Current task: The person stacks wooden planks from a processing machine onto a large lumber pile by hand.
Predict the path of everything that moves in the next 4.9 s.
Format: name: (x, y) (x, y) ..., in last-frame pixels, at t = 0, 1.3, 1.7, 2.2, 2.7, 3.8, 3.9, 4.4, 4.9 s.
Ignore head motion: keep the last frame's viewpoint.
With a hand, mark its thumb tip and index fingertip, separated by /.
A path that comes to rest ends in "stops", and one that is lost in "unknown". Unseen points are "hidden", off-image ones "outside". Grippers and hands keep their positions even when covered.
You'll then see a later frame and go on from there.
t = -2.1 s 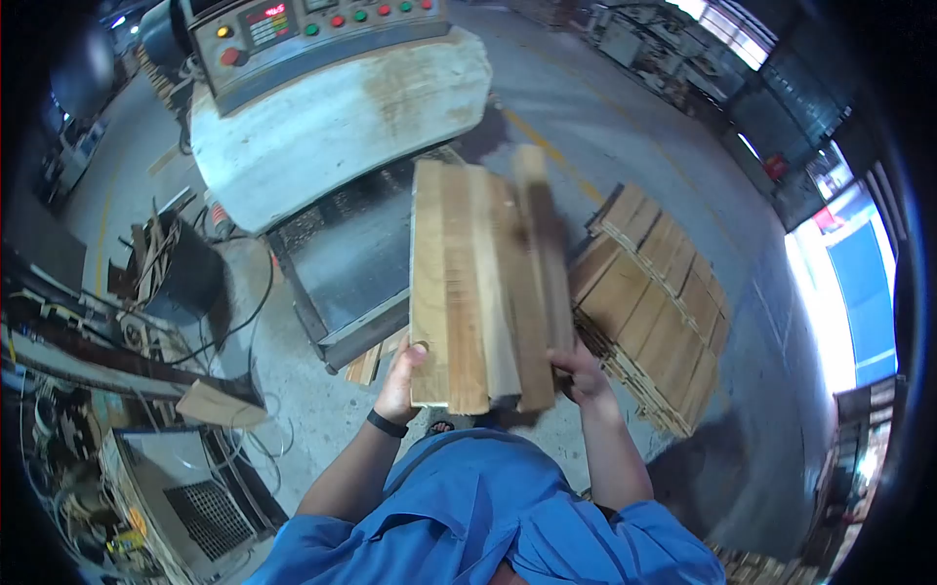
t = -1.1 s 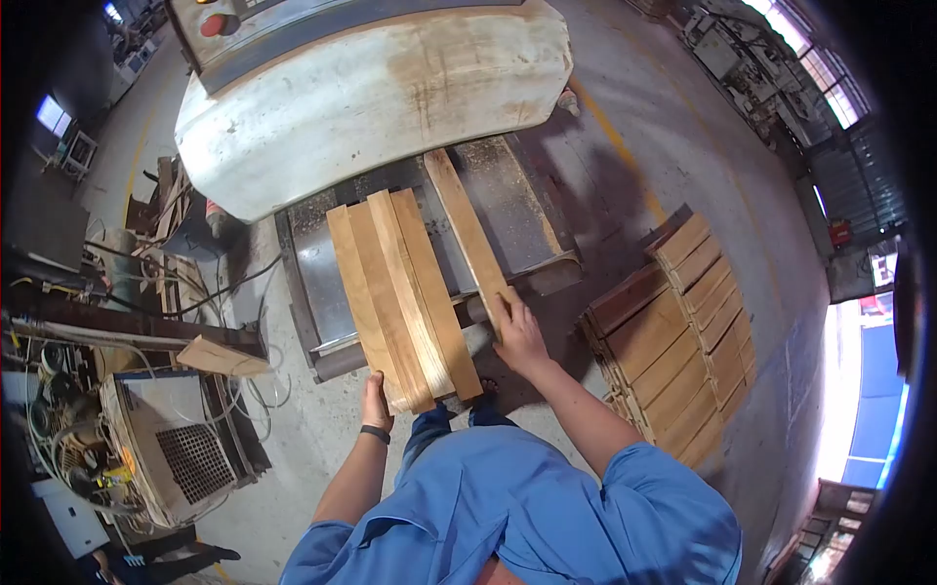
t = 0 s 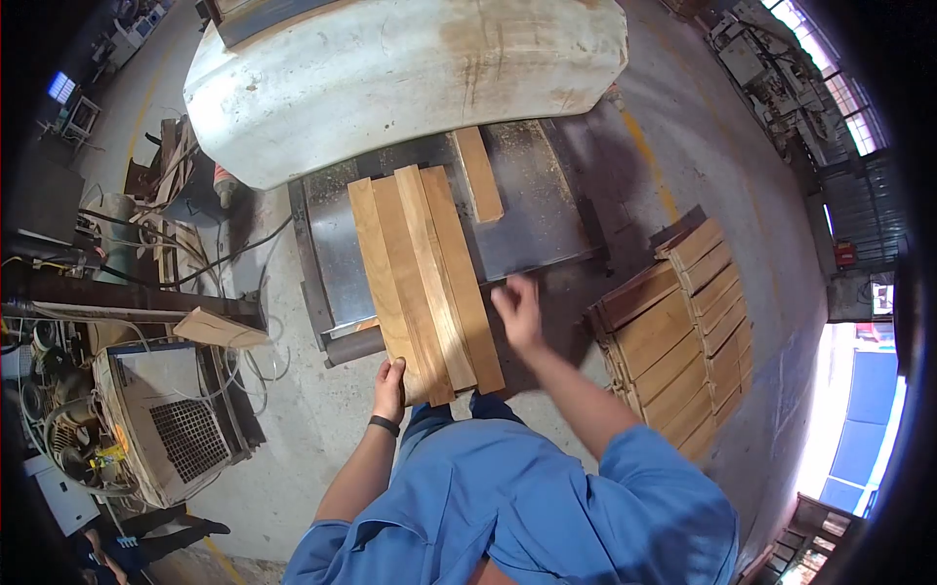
wooden plank: (463, 278) (451, 244) (427, 184) (416, 174) (416, 174) hidden hidden hidden hidden
pale wooden plank: (433, 278) (422, 281) (420, 280) (424, 282) (421, 281) (510, 267) stops
wooden plank: (410, 290) (399, 296) (396, 294) (400, 295) (398, 298) (485, 278) stops
wooden plank: (384, 290) (365, 306) (357, 296) (361, 297) (355, 312) (353, 336) (356, 337) (378, 287) (381, 253)
left hand: (401, 359)/(404, 352) (393, 363)/(396, 357) (394, 363)/(395, 358) (393, 362)/(394, 356) (403, 367)/(398, 362) (377, 365)/(407, 357) (384, 365)/(408, 352) (386, 327)/(395, 322) (432, 355)/(409, 320)
right hand: (493, 295)/(509, 278) (490, 341)/(475, 303) (454, 226)/(440, 207) (436, 246)/(451, 217) (442, 354)/(455, 347) (513, 326)/(515, 329) stops

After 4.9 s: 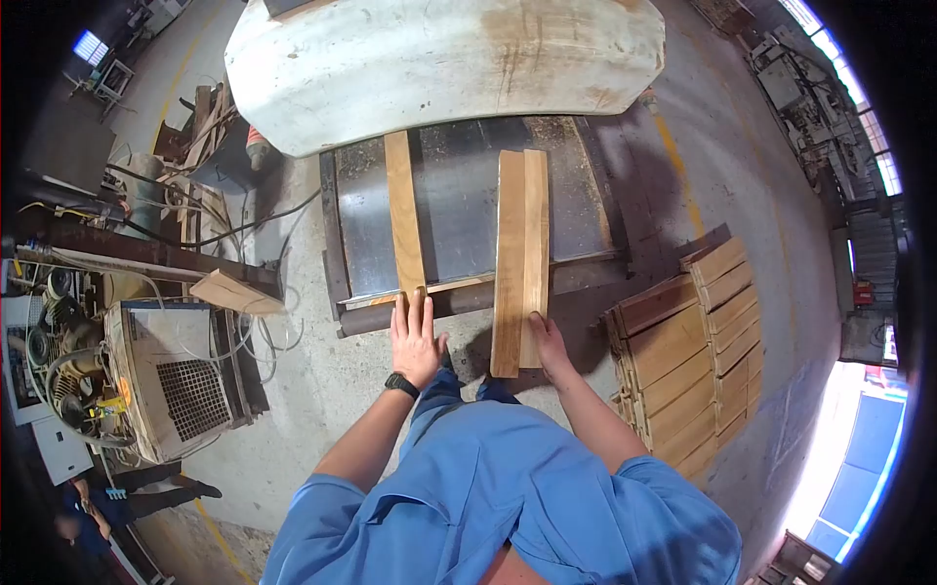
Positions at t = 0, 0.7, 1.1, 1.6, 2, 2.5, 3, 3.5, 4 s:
pale wooden plank: (536, 254) (533, 249) (535, 245) (531, 244) (539, 250) (565, 252) (572, 250) (550, 218) (519, 137)
wooden plank: (509, 263) (503, 251) (487, 238) (490, 240) (498, 247) (485, 251) (485, 249) (484, 233) (456, 142)
wooden plank: (406, 222) (453, 180) (453, 180) (453, 180) (453, 180) (453, 180) (453, 180) (453, 180) hidden
left hand: (445, 334)/(426, 297) (500, 312)/(491, 308) (492, 316)/(463, 315) (493, 308)/(478, 289) (503, 324)/(484, 296) (468, 324)/(463, 306) (485, 325)/(464, 302) (493, 351)/(489, 299) (458, 192)/(452, 159)
right hand: (533, 313)/(530, 320) (521, 310)/(524, 312) (523, 317)/(549, 310) (522, 346)/(531, 306) (524, 358)/(537, 313) (566, 323)/(554, 307) (565, 348)/(573, 303) (562, 325)/(558, 283) (525, 191)/(522, 159)

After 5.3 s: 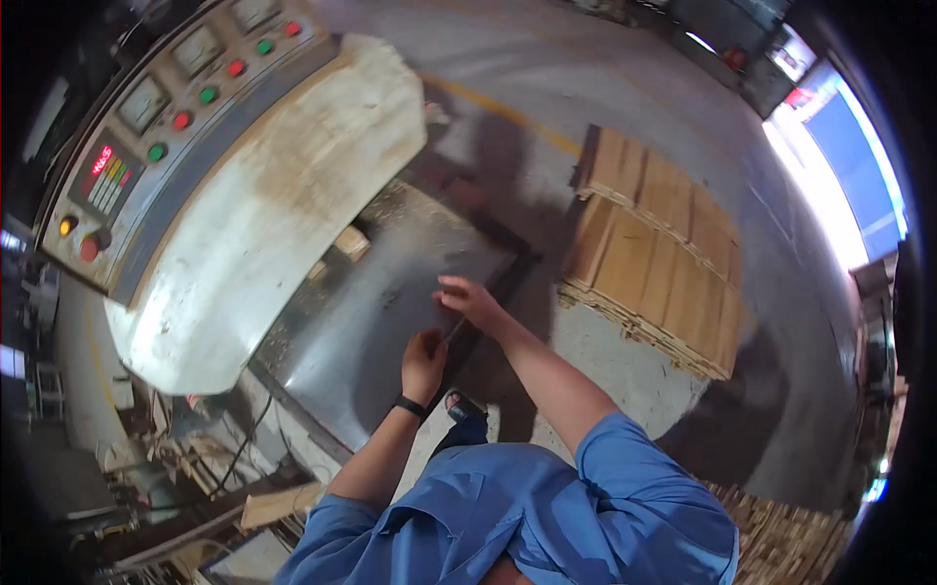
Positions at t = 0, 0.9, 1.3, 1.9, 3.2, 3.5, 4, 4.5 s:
left hand: (441, 345)/(435, 334) (661, 514)/(668, 508) (691, 530)/(697, 527) outside unknown
right hand: (443, 298)/(437, 281) outside unknown

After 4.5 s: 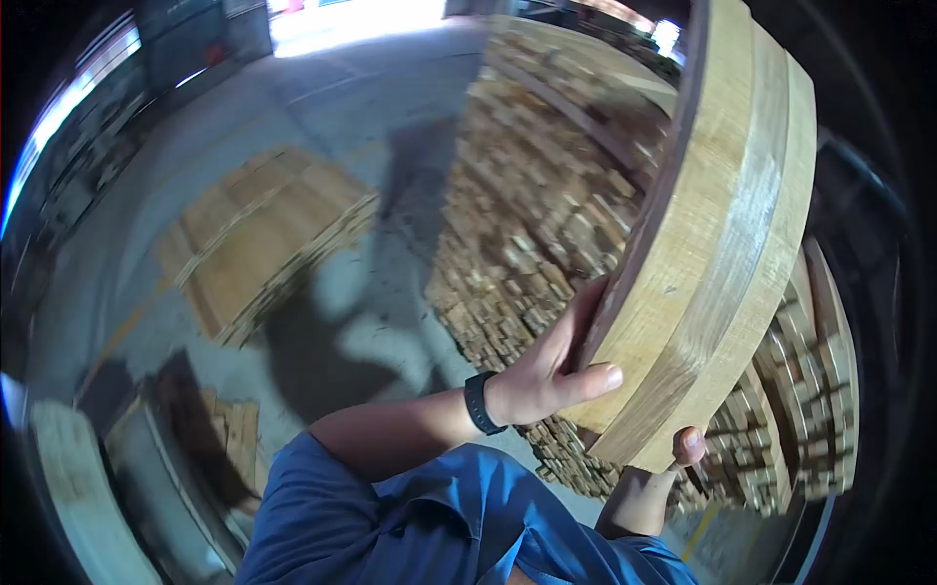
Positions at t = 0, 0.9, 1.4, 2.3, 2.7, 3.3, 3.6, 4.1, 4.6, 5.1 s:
yellowish wooden plank: (681, 227) (153, 528) (169, 529) (133, 525) (142, 539) (126, 551) (111, 547) stops
brown wooden plank: (735, 256) (164, 500) (179, 504) (163, 472) (162, 476) (162, 480) (154, 485) (157, 496) (143, 523) (161, 504)
pale wooden plank: (769, 285) (154, 476) (173, 485) (156, 455) (156, 460) (157, 463) (150, 468) (157, 476) (155, 470) (154, 483)
left hand: (622, 378)/(619, 271) (208, 524)/(205, 511) (210, 514)/(213, 511) (197, 537)/(183, 511) (202, 517)/(206, 540) (165, 541)/(165, 563) (158, 504)/(167, 524) (180, 483)/(193, 484) (171, 525)/(156, 510) (185, 503)/(196, 502)
right hand: (694, 434)/(686, 358) (190, 483)/(187, 469) (202, 483)/(207, 467) (174, 442)/(187, 443) (176, 449)/(187, 444) (176, 453)/(186, 448) (165, 461)/(178, 457) (179, 466)/(183, 447) (171, 459)/(182, 453) (173, 474)/(171, 457)

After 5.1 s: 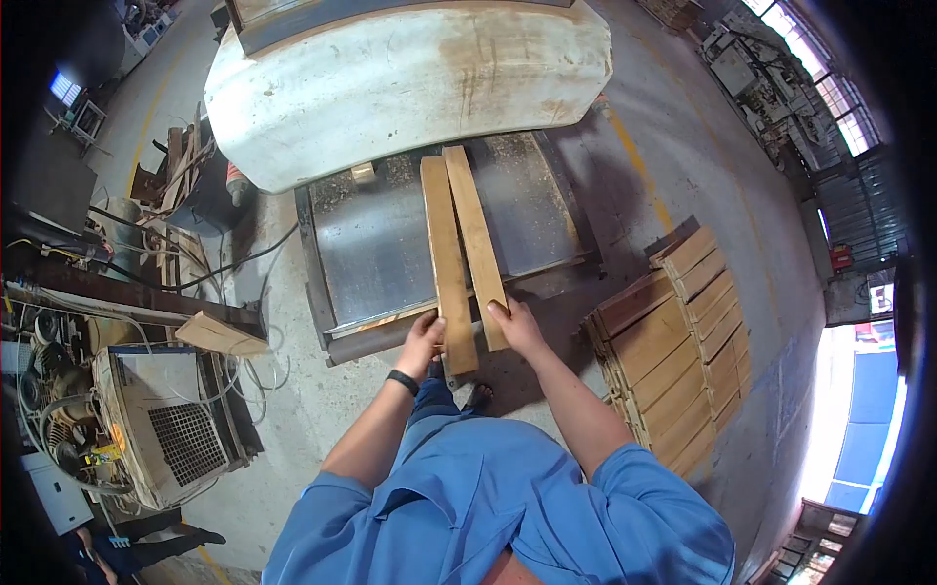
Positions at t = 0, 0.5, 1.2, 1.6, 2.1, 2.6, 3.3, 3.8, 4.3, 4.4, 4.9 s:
brown wooden plank: (447, 263) (444, 221) (422, 164) (427, 172) (434, 156) hidden hidden hidden hidden hidden hidden
pale wooden plank: (476, 246) (470, 213) (448, 157) (454, 156) (454, 156) hidden hidden hidden hidden hidden hidden
left hand: (442, 318)/(439, 316) (453, 318)/(440, 306) (401, 297)/(401, 289) (434, 209)/(447, 215) (443, 168)/(455, 163) (498, 157)/(506, 169) (556, 575)/(561, 570) outside unknown
right hand: (485, 310)/(504, 294) (466, 322)/(488, 273) (420, 191)/(439, 163) (471, 189)/(483, 176) (553, 361)/(557, 354) (567, 482)/(571, 476) outside unknown

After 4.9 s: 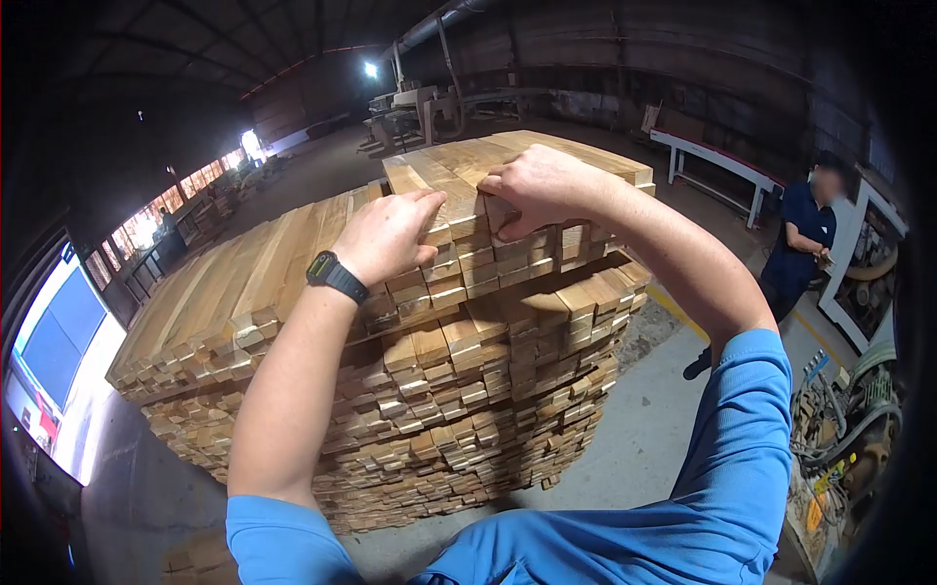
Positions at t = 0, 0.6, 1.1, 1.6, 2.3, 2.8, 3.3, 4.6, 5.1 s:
bundle of wooden planks: (498, 170) (452, 194) (413, 262) (444, 261) (467, 307) (320, 428) outside hidden hidden
wooden plank: hidden hidden (591, 201) (595, 203) (605, 245) (521, 273) (113, 538) hidden hidden
left hand: (428, 250)/(441, 195) (358, 298)/(385, 227) (247, 335)/(282, 304) (324, 284)/(378, 273) (371, 442)/(403, 396) outside/(289, 505) unknown
right hand: (512, 232)/(505, 192) (499, 276)/(472, 212) (629, 186)/(645, 204) (644, 213)/(627, 232) (666, 314)/(616, 294) (622, 386)/(553, 350) (266, 497)/(232, 504) unknown

